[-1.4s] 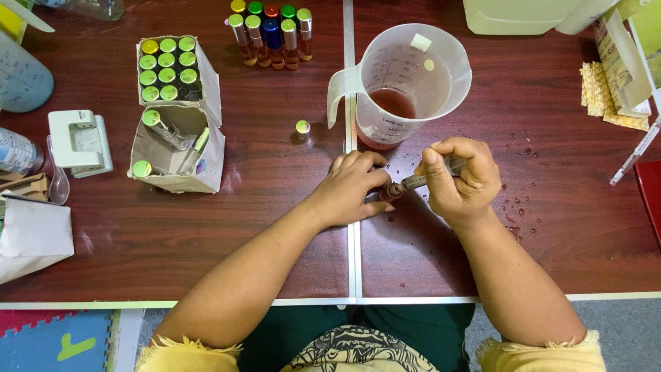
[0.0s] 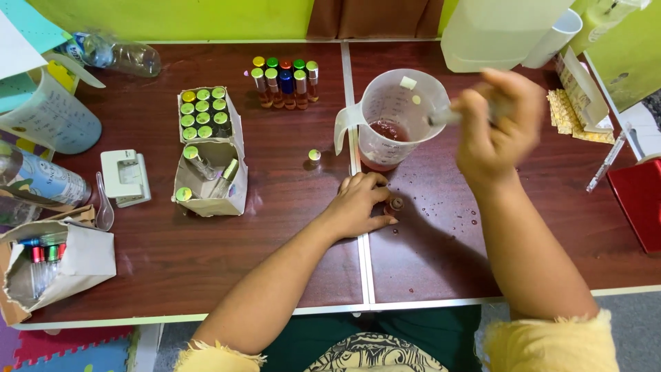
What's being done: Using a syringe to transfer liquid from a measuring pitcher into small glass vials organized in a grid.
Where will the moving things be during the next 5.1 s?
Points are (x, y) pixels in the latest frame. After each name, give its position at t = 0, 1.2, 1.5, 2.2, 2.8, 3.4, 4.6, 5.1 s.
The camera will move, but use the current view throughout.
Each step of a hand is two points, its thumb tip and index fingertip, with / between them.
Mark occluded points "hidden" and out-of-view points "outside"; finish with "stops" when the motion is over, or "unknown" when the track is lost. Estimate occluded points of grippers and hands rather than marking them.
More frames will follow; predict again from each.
small syringe: (450, 115) (414, 206) (411, 204) (409, 203) (410, 201) hidden hidden hidden
spray pump with dip tube: hidden hidden (348, 186) (366, 169) (395, 195) (403, 197) stops
left hand: (394, 222)/(393, 199) (343, 199)/(361, 185) (337, 193)/(350, 186) (378, 174)/(366, 156) (404, 201)/(403, 186) (408, 204)/(409, 193) (408, 204)/(402, 192) (410, 208)/(404, 191)
right hand: (476, 88)/(489, 76) (395, 218)/(391, 198) (393, 219)/(389, 199) (390, 216)/(389, 197) (392, 216)/(397, 200) (393, 215)/(400, 205) (396, 209)/(400, 201) (396, 208)/(403, 201)

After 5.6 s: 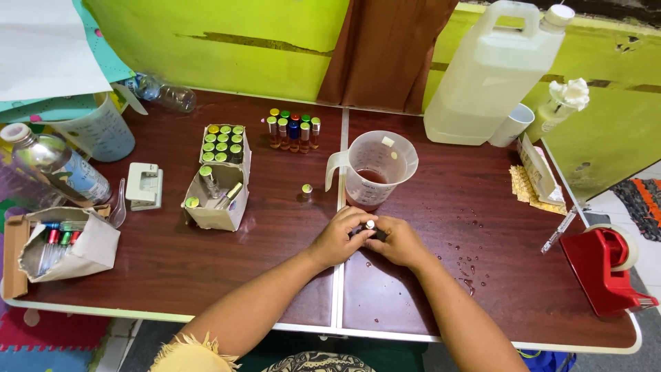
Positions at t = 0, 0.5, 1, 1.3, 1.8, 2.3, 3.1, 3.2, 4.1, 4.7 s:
spray pump with dip tube: (370, 224) (370, 225) (365, 226) (362, 221) (358, 221) (359, 216) (346, 222) (346, 221) (358, 221) (359, 218)
left hand: (373, 231)/(376, 219) (374, 233)/(373, 221) (375, 232)/(373, 217) (365, 223)/(372, 210) (364, 222)/(370, 204) (366, 222)/(357, 192) (365, 223)/(341, 223) (364, 218)/(342, 225) (325, 188)/(324, 182) (334, 192)/(323, 181)
right hand: (363, 242)/(373, 234) (367, 241)/(371, 230) (368, 240)/(371, 229) (365, 235)/(368, 221) (363, 239)/(366, 224) (363, 236)/(367, 221) (358, 241)/(367, 234) (355, 243)/(366, 234) (363, 245)/(365, 227) (365, 242)/(367, 225)

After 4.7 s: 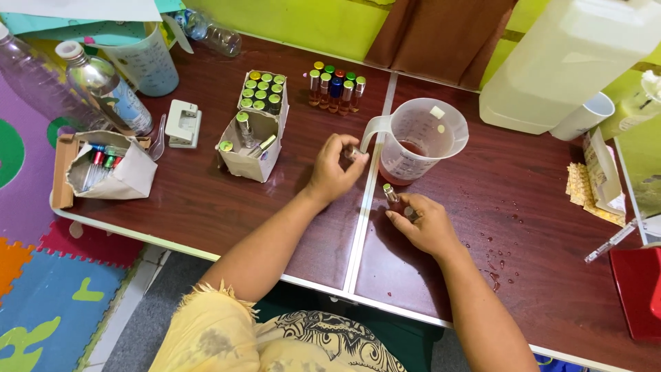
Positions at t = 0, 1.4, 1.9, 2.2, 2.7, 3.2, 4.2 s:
small glass vial: (393, 202) (395, 196) (385, 188) (354, 151) (354, 146) (357, 141) (361, 100)
shiny metal vial cap: (352, 153) (389, 186) (378, 176) (346, 144) (354, 138) (356, 132) (362, 93)
left hand: (367, 158)/(358, 145) (398, 197)/(401, 175) (390, 188)/(387, 157) (364, 156)/(346, 135) (353, 155)/(345, 132) (350, 156)/(338, 136) (358, 136)/(359, 129)
right hand: (390, 215)/(396, 198) (390, 206)/(396, 192) (389, 203)/(399, 181) (389, 206)/(398, 184) (389, 210)/(393, 192) (389, 213)/(391, 196) (385, 214)/(386, 203)

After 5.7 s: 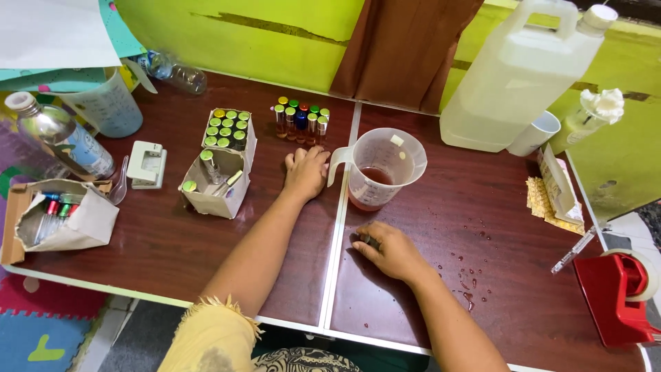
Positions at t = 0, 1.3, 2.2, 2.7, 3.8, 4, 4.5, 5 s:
small glass vial: (212, 169) (212, 169) (213, 169) (213, 168) (356, 225) (361, 238) (367, 234) (361, 234)
shiny metal vial cap: (208, 159) (208, 159) hidden hidden (352, 220) (348, 228) (353, 224) (344, 222)
left hand: (326, 166)/(328, 155) (310, 196)/(313, 181) (217, 158)/(210, 152) (210, 170)/(208, 152) (366, 230)/(364, 215) (363, 236)/(350, 221) (363, 236)/(356, 217) (361, 224)/(341, 221)

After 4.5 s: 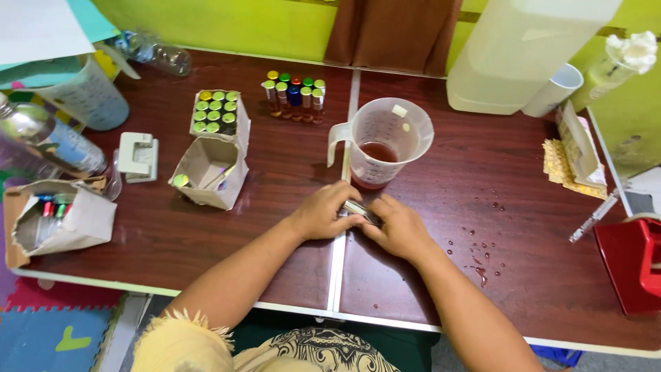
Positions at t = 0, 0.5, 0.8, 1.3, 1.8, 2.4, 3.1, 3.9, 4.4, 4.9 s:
shiny metal vial cap: (354, 208) (345, 207) (346, 209) (330, 190) (330, 187) (328, 187) hidden hidden (343, 212) (343, 212)
spray pump with dip tube: hidden hidden hidden (357, 204) (359, 202) (358, 204) (350, 216) (362, 209) (358, 208) (356, 209)
left hand: (366, 220)/(358, 199) (363, 208)/(342, 204) (361, 223)/(352, 191) (352, 194)/(339, 195) (336, 195)/(332, 180) (334, 192)/(333, 172) (367, 222)/(348, 215) (365, 216)/(359, 203) (366, 215)/(359, 204) (363, 222)/(355, 198)

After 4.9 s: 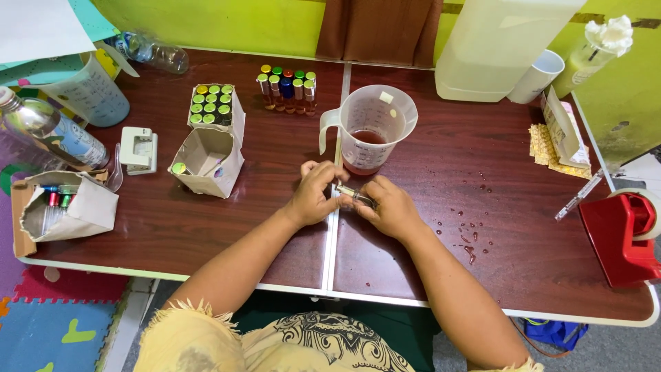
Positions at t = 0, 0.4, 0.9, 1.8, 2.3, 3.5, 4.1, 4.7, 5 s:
small glass vial: (364, 199) (353, 198) (360, 192) (358, 196) (352, 196) stops
spray pump with dip tube: (347, 191) (339, 186) (303, 163) (329, 191) (328, 182) stops
left hand: (354, 202)/(346, 181) (353, 192)/(343, 187) (316, 157)/(307, 169) (334, 198)/(333, 188) (319, 181)/(316, 166) (320, 182)/(310, 174) (321, 174)/(309, 169) (320, 152)/(302, 119) (327, 145)/(318, 111)
right hand: (354, 206)/(363, 197) (352, 206)/(362, 197) (355, 204)/(369, 196) (350, 208)/(358, 188) (347, 208)/(352, 187) (344, 208)/(345, 184) (349, 208)/(355, 185) (392, 183)/(388, 159) (390, 180)/(385, 166)

